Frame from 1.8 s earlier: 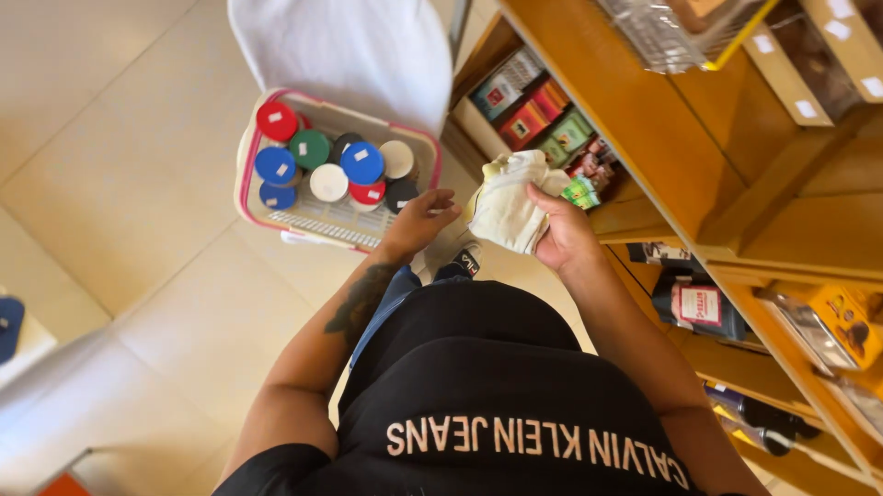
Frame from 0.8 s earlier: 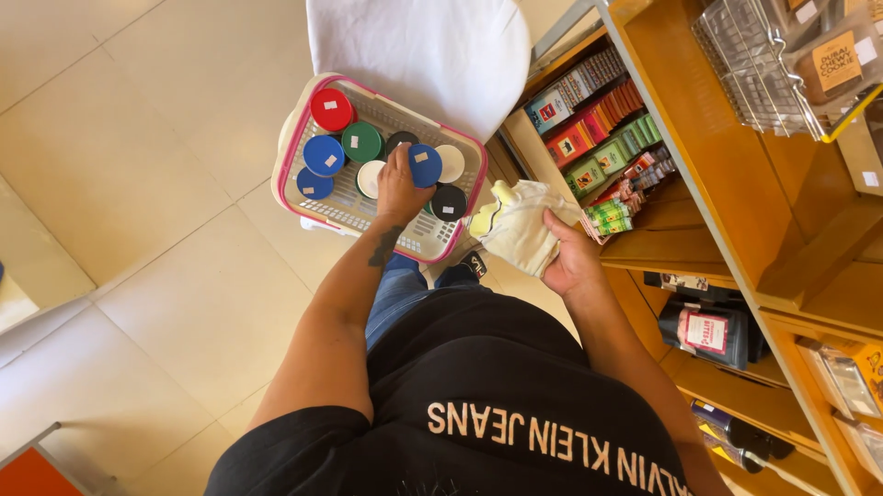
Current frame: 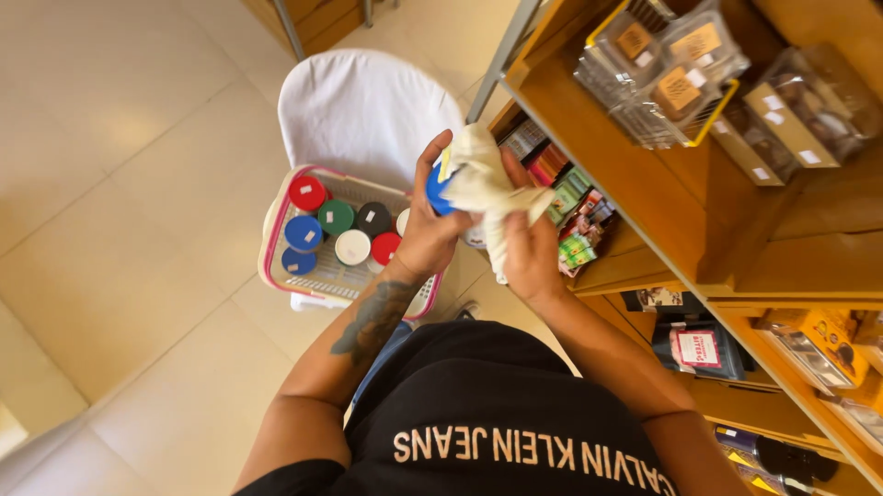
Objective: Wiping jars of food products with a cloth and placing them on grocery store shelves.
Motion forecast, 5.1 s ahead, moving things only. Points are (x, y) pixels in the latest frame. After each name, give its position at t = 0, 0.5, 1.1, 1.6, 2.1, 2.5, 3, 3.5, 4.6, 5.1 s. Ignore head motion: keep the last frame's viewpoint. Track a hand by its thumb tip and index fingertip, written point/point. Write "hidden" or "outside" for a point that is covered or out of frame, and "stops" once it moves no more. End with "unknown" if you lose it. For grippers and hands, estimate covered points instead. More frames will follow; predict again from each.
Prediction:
white and yellow cloth: (494, 190) (556, 182) (597, 179) (474, 219) (547, 171) (572, 155) (562, 184) (583, 177) (502, 197) (574, 132)
blue-lidded peanut butter jar: (453, 196) (580, 224) (534, 145) (549, 163) (533, 176) (526, 211) (522, 211) (569, 192) hidden (596, 196)
left hand: (488, 216)/(444, 136) (524, 274)/(519, 148) (511, 174)/(463, 78) (505, 181)/(470, 106) (515, 197)/(476, 105) (521, 235)/(500, 120) (543, 228)/(453, 104) (540, 231)/(477, 97) (505, 228)/(500, 154) (511, 241)/(513, 150)
right hand: (512, 206)/(500, 174) (554, 179)/(522, 185) (560, 208)/(593, 156) (478, 238)/(485, 218) (546, 184)/(559, 163) (571, 144)/(537, 143) (561, 165)/(530, 160) (580, 164)/(554, 150) (523, 235)/(496, 190) (578, 173)/(575, 131)

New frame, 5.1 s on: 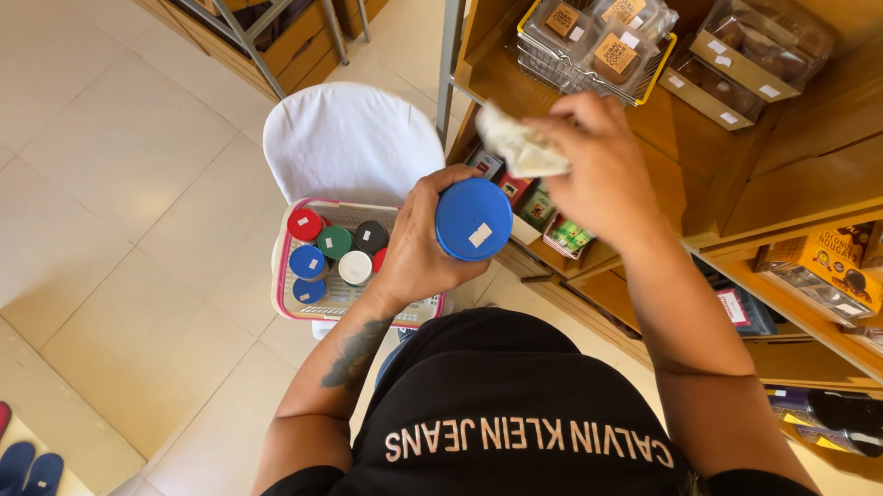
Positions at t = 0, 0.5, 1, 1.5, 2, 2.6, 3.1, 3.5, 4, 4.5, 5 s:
white and yellow cloth: (521, 142) (521, 237) (535, 212) (521, 201) (547, 173) (507, 219) (559, 183) (534, 217) (542, 202) (725, 176) outside
blue-lidded peanut butter jar: (473, 222) (459, 213) (473, 227) (426, 171) (454, 159) (447, 165) (483, 156) (476, 191) (477, 165) outside hidden
left hand: (485, 257)/(463, 174) (504, 250)/(450, 158) (517, 264)/(458, 168) (469, 209)/(402, 111) (446, 179)/(438, 107) (468, 181)/(425, 94) (478, 186)/(424, 90) (498, 228)/(441, 91) (516, 212)/(443, 111) (634, 122)/outside unknown
right hand: (536, 178)/(521, 141) (517, 188)/(501, 201) (526, 188)/(504, 205) (530, 195)/(517, 193) (537, 170)/(522, 167) (507, 235)/(516, 186) (560, 179)/(537, 157) (537, 175)/(503, 176) (538, 183)/(524, 185) (716, 180)/(734, 70) outside

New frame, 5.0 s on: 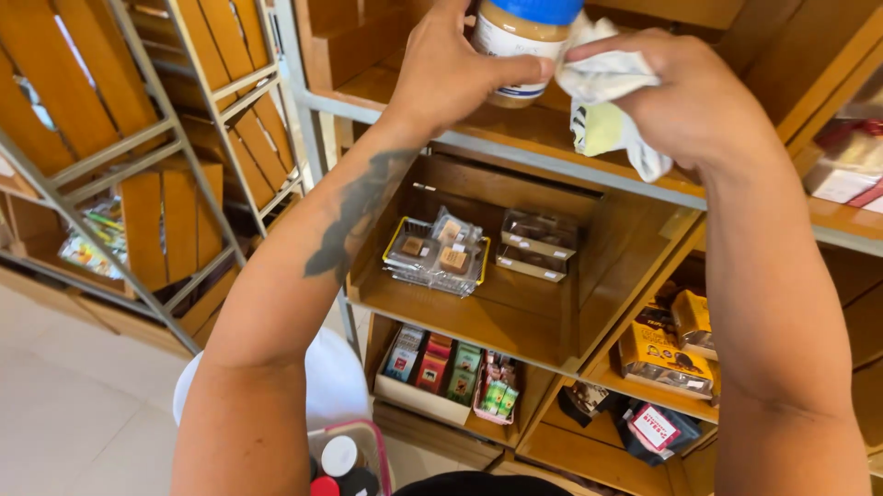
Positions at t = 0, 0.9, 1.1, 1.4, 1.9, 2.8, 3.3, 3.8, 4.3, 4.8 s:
white and yellow cloth: (607, 96) (585, 72) (583, 78) (583, 79) (545, 99) (359, 446) (398, 433) (413, 432) (422, 449) (413, 405)
blue-lidded peanut butter jar: (523, 44) (537, 20) (540, 16) (540, 17) (511, 50) hidden hidden hidden hidden hidden
black-lidded peanut butter jar: (359, 484) (359, 484) (359, 484) (359, 484) (359, 484) (359, 484) (359, 484) (359, 484) (359, 484) (361, 426)
left hand: (539, 76)/(507, 4) (493, 46)/(503, 28) (487, 56)/(513, 39) (487, 52)/(510, 26) (465, 85)/(479, 49) (320, 484)/(310, 468) (367, 449)/(335, 426) (370, 433)/(333, 418) (387, 455)/(377, 415) (386, 454)/(357, 415)
right hand: (620, 104)/(576, 64) (612, 76)/(560, 59) (611, 83)/(560, 55) (614, 84)/(562, 50) (565, 114)/(536, 81) (372, 442)/(354, 422) (404, 432)/(399, 409) (415, 428)/(413, 410) (420, 443)/(421, 429) (407, 414)/(413, 415)

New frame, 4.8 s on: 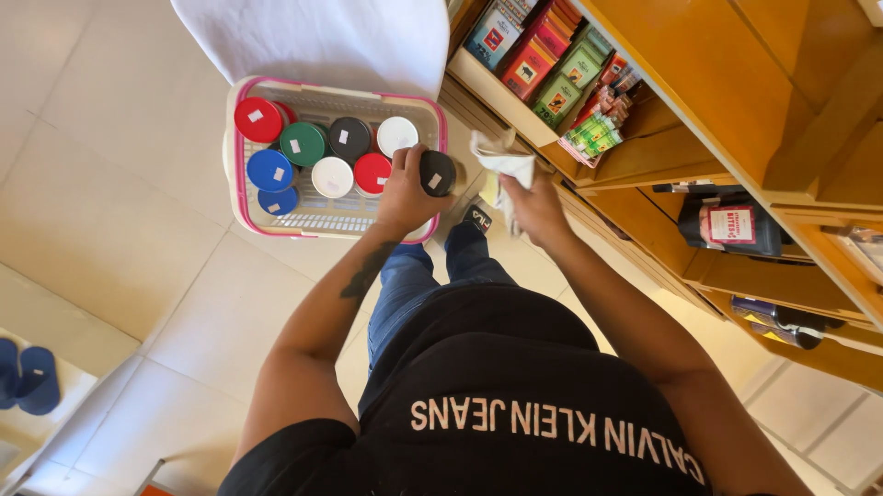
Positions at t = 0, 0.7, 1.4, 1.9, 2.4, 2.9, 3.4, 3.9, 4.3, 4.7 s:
white and yellow cloth: (504, 168) (525, 186) (531, 128) (558, 150) (476, 140) (532, 155) (571, 201) (585, 191) (605, 157) (621, 178)
black-lidded peanut butter jar: (436, 175) (477, 163) (444, 122) (475, 135) (475, 115) (475, 92) (532, 145) (538, 188) (502, 133) (509, 132)
left hand: (450, 205)/(426, 147) (486, 212)/(465, 95) (492, 162)/(416, 30) (514, 196)/(461, 59) (512, 173)/(459, 54) (527, 171)/(483, 34) (551, 217)/(486, 49) (527, 273)/(524, 93) (534, 218)/(464, 28) (522, 243)/(483, 36)
right hand: (495, 177)/(499, 178) (516, 130)/(498, 154) (530, 118)/(490, 108) (565, 103)/(518, 124) (502, 183)/(481, 120) (530, 202)/(542, 137) (589, 103)/(547, 116) (593, 124)/(554, 129) (592, 134)/(552, 147) (588, 155)/(585, 155)

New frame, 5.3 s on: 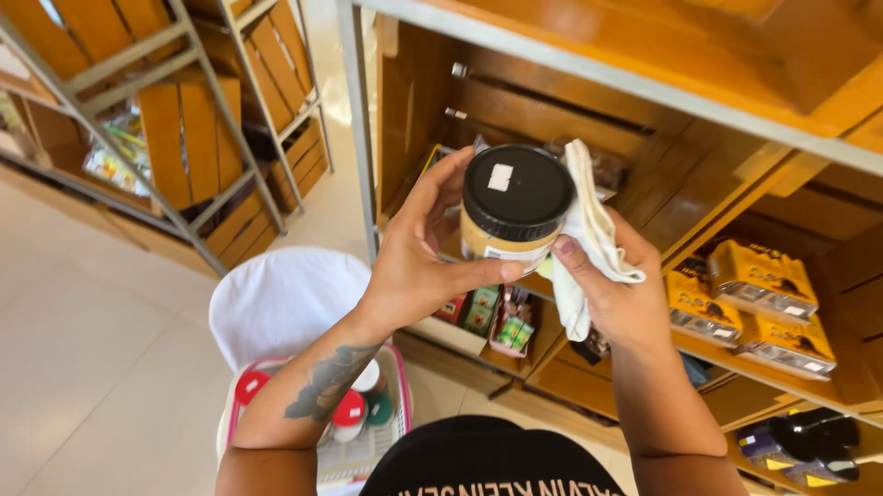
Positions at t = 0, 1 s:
white and yellow cloth: (585, 234) outside
black-lidded peanut butter jar: (513, 207) outside
left hand: (514, 275)/(476, 155) outside
right hand: (561, 247)/(565, 217) outside

